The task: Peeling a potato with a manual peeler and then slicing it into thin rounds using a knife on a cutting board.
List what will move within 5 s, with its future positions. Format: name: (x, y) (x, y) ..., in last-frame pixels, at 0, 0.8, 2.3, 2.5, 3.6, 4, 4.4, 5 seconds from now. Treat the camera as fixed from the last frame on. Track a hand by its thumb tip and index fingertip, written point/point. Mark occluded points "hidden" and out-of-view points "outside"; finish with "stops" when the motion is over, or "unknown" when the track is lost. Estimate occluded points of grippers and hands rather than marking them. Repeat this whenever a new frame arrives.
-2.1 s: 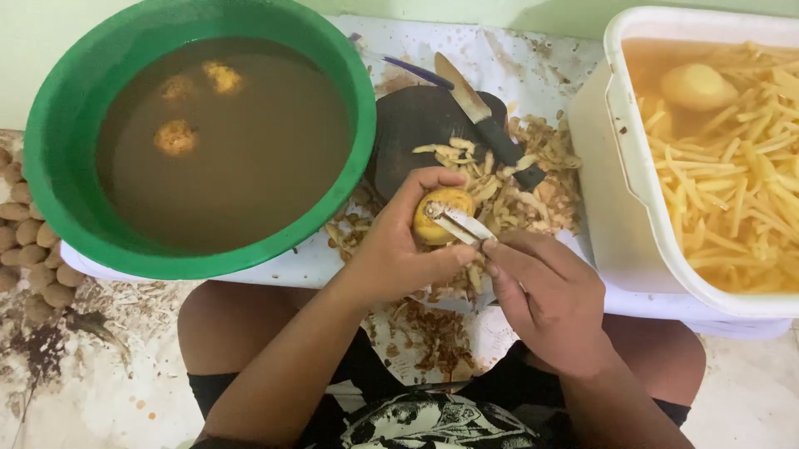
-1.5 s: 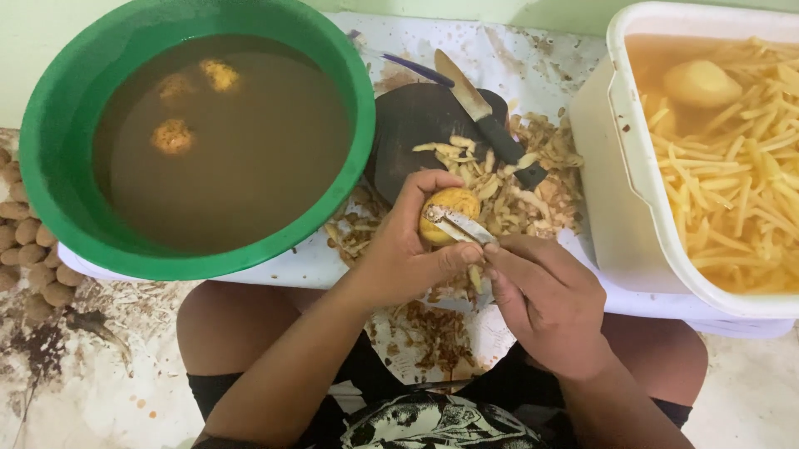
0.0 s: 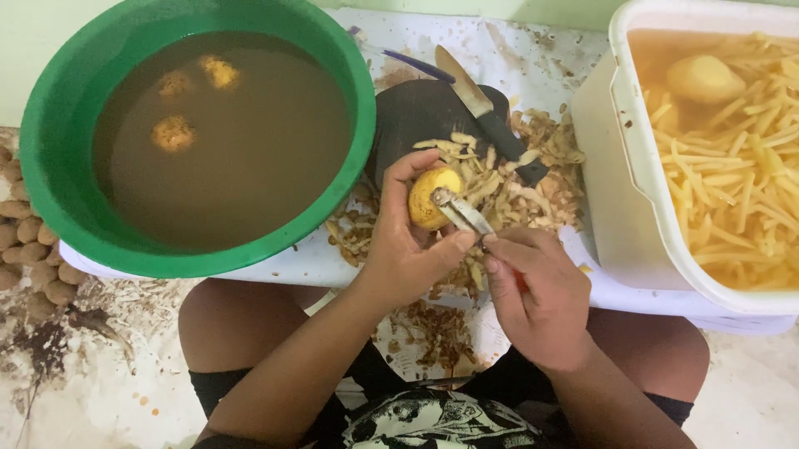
partly peeled yellow potato: (436, 198) (432, 223) (435, 207) (442, 215) (433, 200) (449, 219) (444, 213) (453, 224)
metal vegetable peeler: (466, 215) (475, 210) (470, 218) (476, 217) (466, 218) (486, 214) (501, 193) (474, 217)
left hand: (470, 237)/(435, 163) (478, 237)/(443, 198) (427, 192)/(439, 187) (443, 209)/(441, 192) (407, 187)/(430, 180) (429, 211)/(438, 195) (420, 201)/(430, 187) (427, 203)/(449, 194)
right hand: (494, 254)/(487, 243) (494, 253)/(490, 238) (493, 256)/(490, 234) (498, 257)/(495, 236) (490, 261)/(492, 240) (499, 254)/(502, 229) (517, 238)/(512, 212) (492, 256)/(493, 239)

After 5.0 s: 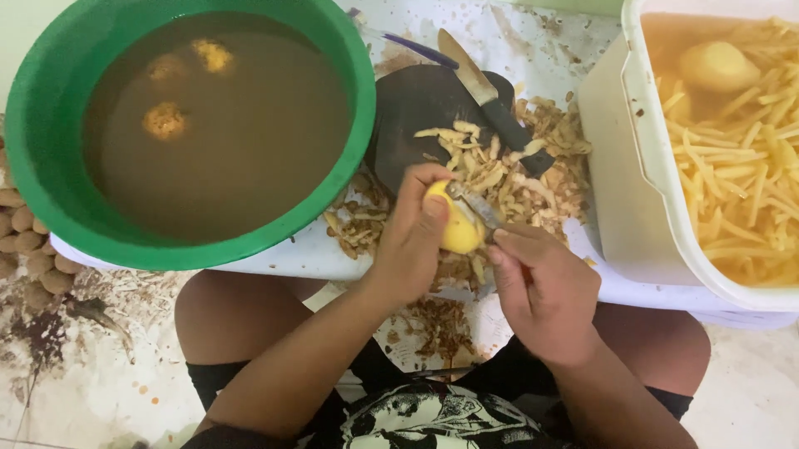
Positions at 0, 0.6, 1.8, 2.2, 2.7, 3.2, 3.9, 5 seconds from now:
partly peeled yellow potato: (454, 217) (438, 201) (439, 230) (447, 220) (424, 221) (423, 226) (426, 210) (431, 186)
metal vegetable peeler: (476, 210) (484, 203) (457, 223) (459, 218) (430, 236) (426, 228) (523, 157) (461, 212)
left hand: (428, 195)/(450, 186) (401, 181)/(436, 171) (426, 223)/(444, 200) (425, 228)/(445, 189) (386, 215)/(422, 191) (386, 211)/(418, 196) (380, 195)/(421, 172) (416, 193)/(403, 164)
right hand: (494, 250)/(496, 233) (513, 245)/(508, 228) (483, 273)/(470, 240) (482, 270)/(474, 238) (457, 281)/(455, 253) (452, 279)/(450, 246) (533, 213)/(523, 182) (482, 243)/(486, 223)

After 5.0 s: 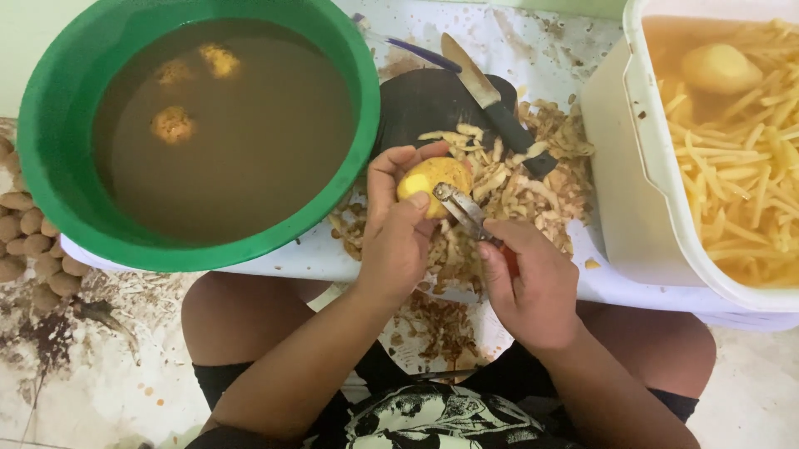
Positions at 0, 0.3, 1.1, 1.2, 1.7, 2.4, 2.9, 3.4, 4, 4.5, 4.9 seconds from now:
partly peeled yellow potato: (434, 186) (456, 210) (434, 188) (433, 188) (476, 219) (443, 195) (478, 225) (437, 202) (456, 231) (423, 210) (440, 225)
metal vegetable peeler: (464, 212) (491, 194) (457, 215) (457, 216) (520, 164) (474, 199) (518, 173) (482, 199) (492, 203) (460, 225) (468, 216)
left hand: (420, 193)/(407, 164) (449, 232)/(429, 181) (420, 201)/(415, 160) (420, 202)/(411, 160) (465, 235)/(460, 191) (426, 206)/(428, 165) (462, 234)/(467, 193) (437, 199)/(429, 169) (466, 242)/(445, 202) (402, 198)/(404, 184) (420, 205)/(426, 190)
right hand: (486, 243)/(490, 223) (504, 231)/(508, 208) (483, 253)/(476, 234) (482, 252)/(475, 232) (533, 211)/(526, 192) (491, 240)/(491, 221) (534, 208)/(538, 182) (496, 244)/(500, 221) (509, 238)/(501, 216) (476, 260)/(473, 241) (480, 260)/(481, 241)

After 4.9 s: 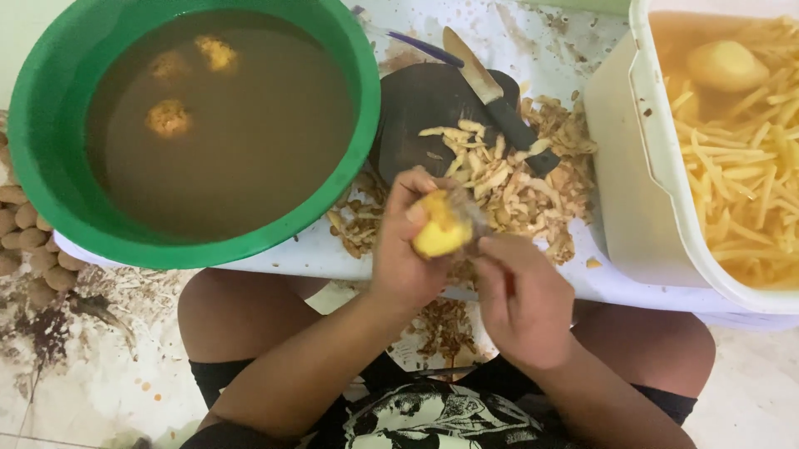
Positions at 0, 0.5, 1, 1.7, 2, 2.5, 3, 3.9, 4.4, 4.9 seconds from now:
partly peeled yellow potato: (441, 223) (442, 217) (441, 195) (441, 174) (447, 185) (451, 184) (472, 206) (481, 220) (464, 188) (451, 189)
metal vegetable peeler: (469, 215) (510, 187) (498, 196) (487, 199) (487, 196) (471, 212) (490, 204) (525, 170) (529, 166) (491, 199)
left hand: (421, 202)/(426, 188) (420, 198)/(439, 183) (453, 201)/(438, 165) (456, 206)/(430, 132) (459, 226)/(437, 151) (470, 216)/(437, 156) (490, 234)/(462, 180) (494, 255)/(466, 210) (467, 209)/(437, 175) (447, 205)/(442, 158)
right hand: (481, 259)/(482, 240) (524, 230)/(527, 203) (524, 233)/(522, 211) (514, 241)/(515, 222) (510, 231)/(510, 214) (493, 244)/(491, 232) (506, 245)/(508, 226) (531, 215)/(540, 208) (537, 208)/(540, 186) (510, 241)/(512, 220)

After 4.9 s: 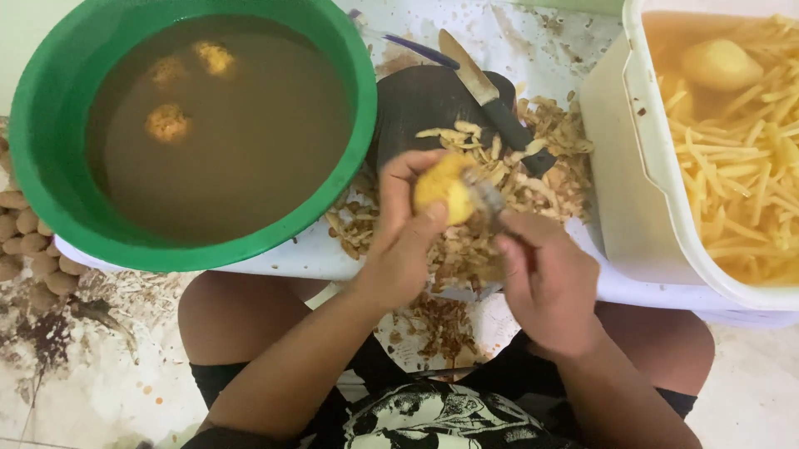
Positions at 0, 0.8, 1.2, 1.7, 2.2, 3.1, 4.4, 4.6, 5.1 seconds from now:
partly peeled yellow potato: (446, 190) (458, 210) (484, 231) (447, 196) (439, 188) (443, 197) (449, 231) (451, 232) (465, 215)
metal vegetable peeler: (487, 200) (492, 202) (525, 178) (515, 168) (474, 204) (480, 211) (521, 177) (502, 201) (534, 172)
left hand: (442, 205)/(436, 159) (452, 219)/(451, 177) (473, 251)/(479, 209) (448, 217)/(442, 161) (446, 211)/(429, 163) (434, 208)/(436, 165) (432, 242)/(444, 190) (437, 235)/(443, 188) (473, 250)/(441, 188)
right hand: (506, 241)/(508, 220) (506, 242)/(512, 220) (547, 219)/(542, 197) (534, 217)/(507, 212) (494, 244)/(495, 230) (500, 248)/(501, 236) (541, 225)/(513, 211) (525, 253)/(490, 230) (545, 224)/(530, 204)

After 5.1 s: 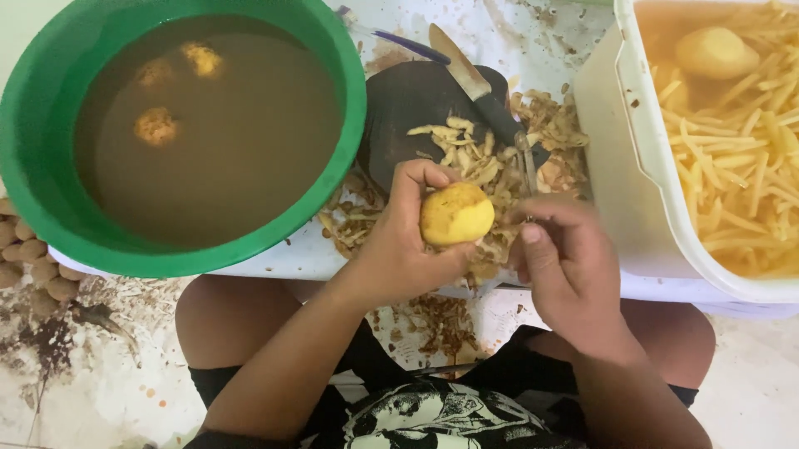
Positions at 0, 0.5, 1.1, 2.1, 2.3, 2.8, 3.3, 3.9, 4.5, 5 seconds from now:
partly peeled yellow potato: (457, 213) (428, 199) (417, 192) (406, 203) (414, 208) (435, 225) (421, 213) (434, 206) (409, 198) (454, 236)
metal vegetable peeler: (526, 168) (526, 177) (513, 154) (433, 236) (438, 231) (459, 215) (447, 215) (486, 184) (436, 225) (489, 180)
left hand: (466, 248)/(433, 186) (418, 215)/(415, 154) (401, 189)/(423, 149) (364, 169)/(409, 159) (376, 177)/(419, 166) (418, 199)/(451, 184) (383, 188)/(413, 182) (410, 194)/(433, 167) (366, 171)/(402, 161) (421, 209)/(456, 202)
right hand: (537, 221)/(522, 201) (529, 225)/(536, 201) (529, 210)/(522, 190) (464, 265)/(465, 256) (469, 267)/(469, 256) (486, 260)/(487, 247) (478, 256)/(474, 243) (512, 238)/(474, 211) (463, 266)/(467, 249) (509, 232)/(507, 220)

